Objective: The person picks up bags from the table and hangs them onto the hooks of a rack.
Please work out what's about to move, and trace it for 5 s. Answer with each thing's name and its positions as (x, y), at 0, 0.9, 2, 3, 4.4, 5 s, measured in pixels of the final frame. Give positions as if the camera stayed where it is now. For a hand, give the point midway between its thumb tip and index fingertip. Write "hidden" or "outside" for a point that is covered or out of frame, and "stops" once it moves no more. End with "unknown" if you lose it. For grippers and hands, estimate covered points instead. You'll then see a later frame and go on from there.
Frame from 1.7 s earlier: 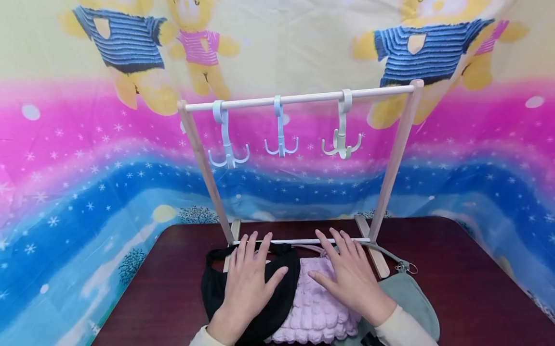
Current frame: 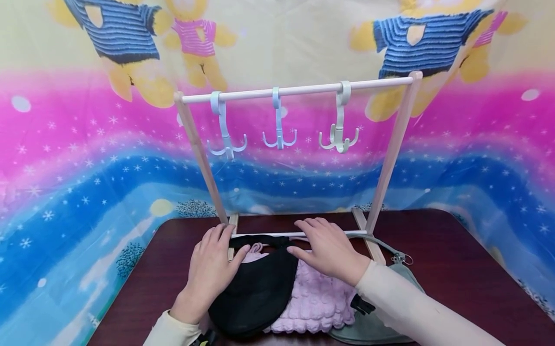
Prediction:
left hand: (243, 237) (236, 235) (230, 232) (223, 232) (219, 239) (217, 244)
right hand: (295, 236) (285, 231) (278, 230) (277, 233) (277, 236) (277, 239)

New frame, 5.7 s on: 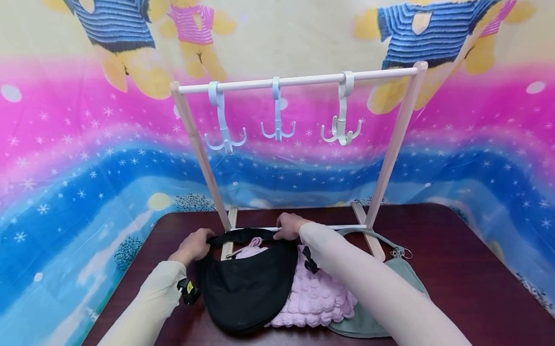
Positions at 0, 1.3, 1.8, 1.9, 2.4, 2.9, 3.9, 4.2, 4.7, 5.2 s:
left hand: (212, 240) (208, 239) (206, 235) (205, 234) (203, 232) (203, 232) (199, 225) (199, 224) (198, 221) (194, 217)
right hand: (278, 233) (282, 238) (282, 231) (282, 230) (284, 230) (288, 230) (290, 226) (292, 225) (293, 220) (292, 214)

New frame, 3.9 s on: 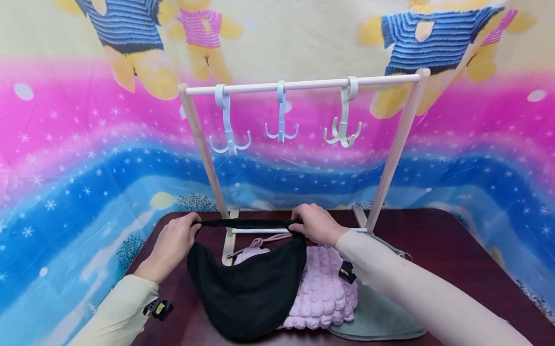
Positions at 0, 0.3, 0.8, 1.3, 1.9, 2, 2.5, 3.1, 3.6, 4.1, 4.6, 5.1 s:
black shoulder bag: (247, 292) (247, 292) (247, 289) (246, 285) (246, 278) (246, 278) (246, 273) (246, 264) (245, 255) (244, 248) (242, 244) (240, 242)
left hand: (202, 225) (202, 223) (201, 221) (197, 216) (194, 211) (193, 210) (192, 206) (189, 200) (187, 195) (184, 190) (179, 186) (175, 180)
right hand: (292, 228) (294, 227) (295, 222) (294, 215) (295, 208) (295, 208) (295, 204) (296, 194) (297, 186) (299, 182) (298, 177) (295, 172)

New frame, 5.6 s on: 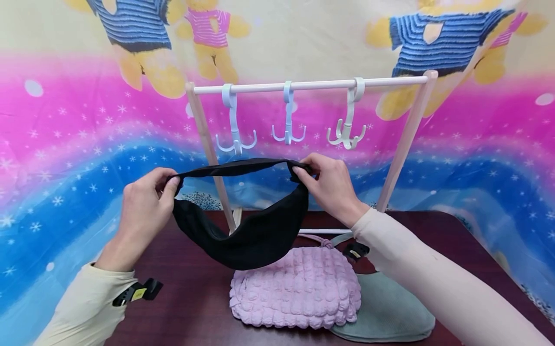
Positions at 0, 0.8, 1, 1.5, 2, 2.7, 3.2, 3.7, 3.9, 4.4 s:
black shoulder bag: (243, 240) (243, 238) (242, 238) (243, 237) (243, 236) (240, 234) (239, 232) (238, 229) stops
left hand: (180, 176) (181, 172) (182, 171) (185, 167) (184, 163) (182, 158) (181, 153) (182, 146) (182, 143) (184, 142)
right hand: (299, 168) (296, 166) (295, 166) (295, 163) (293, 161) (287, 156) (286, 154) (285, 151) (285, 151) (280, 149)

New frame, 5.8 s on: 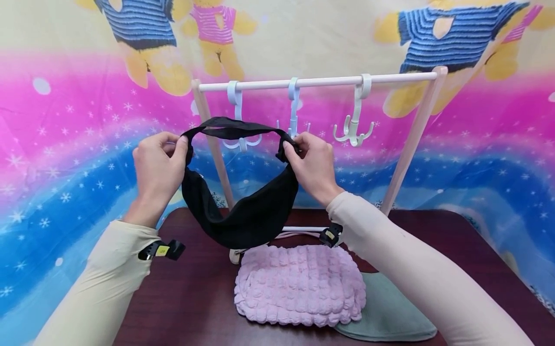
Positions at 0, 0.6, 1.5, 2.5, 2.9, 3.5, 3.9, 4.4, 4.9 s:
black shoulder bag: (242, 221) (243, 223) (245, 228) (246, 232) (245, 233) (245, 236) stops
left hand: (189, 136) (193, 142) (194, 148) (199, 157) (199, 159) (199, 162) (199, 165) (201, 170) (203, 173)
right hand: (289, 143) (289, 148) (289, 155) (291, 162) (290, 164) (288, 169) (287, 172) (286, 175) (283, 178)

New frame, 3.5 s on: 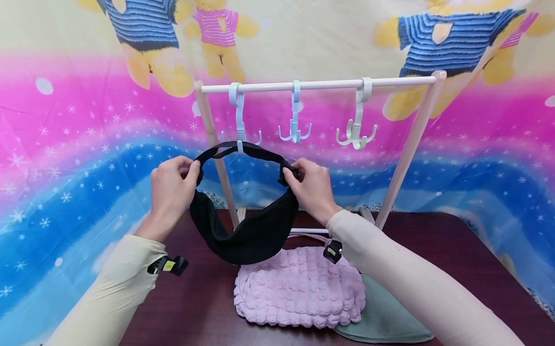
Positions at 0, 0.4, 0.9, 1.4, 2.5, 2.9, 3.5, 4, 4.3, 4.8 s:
left hand: (200, 163) (201, 166) (202, 171) (204, 174) (208, 183) stops
right hand: (289, 170) (288, 173) (286, 177) (284, 180) (277, 186) (275, 187) unknown

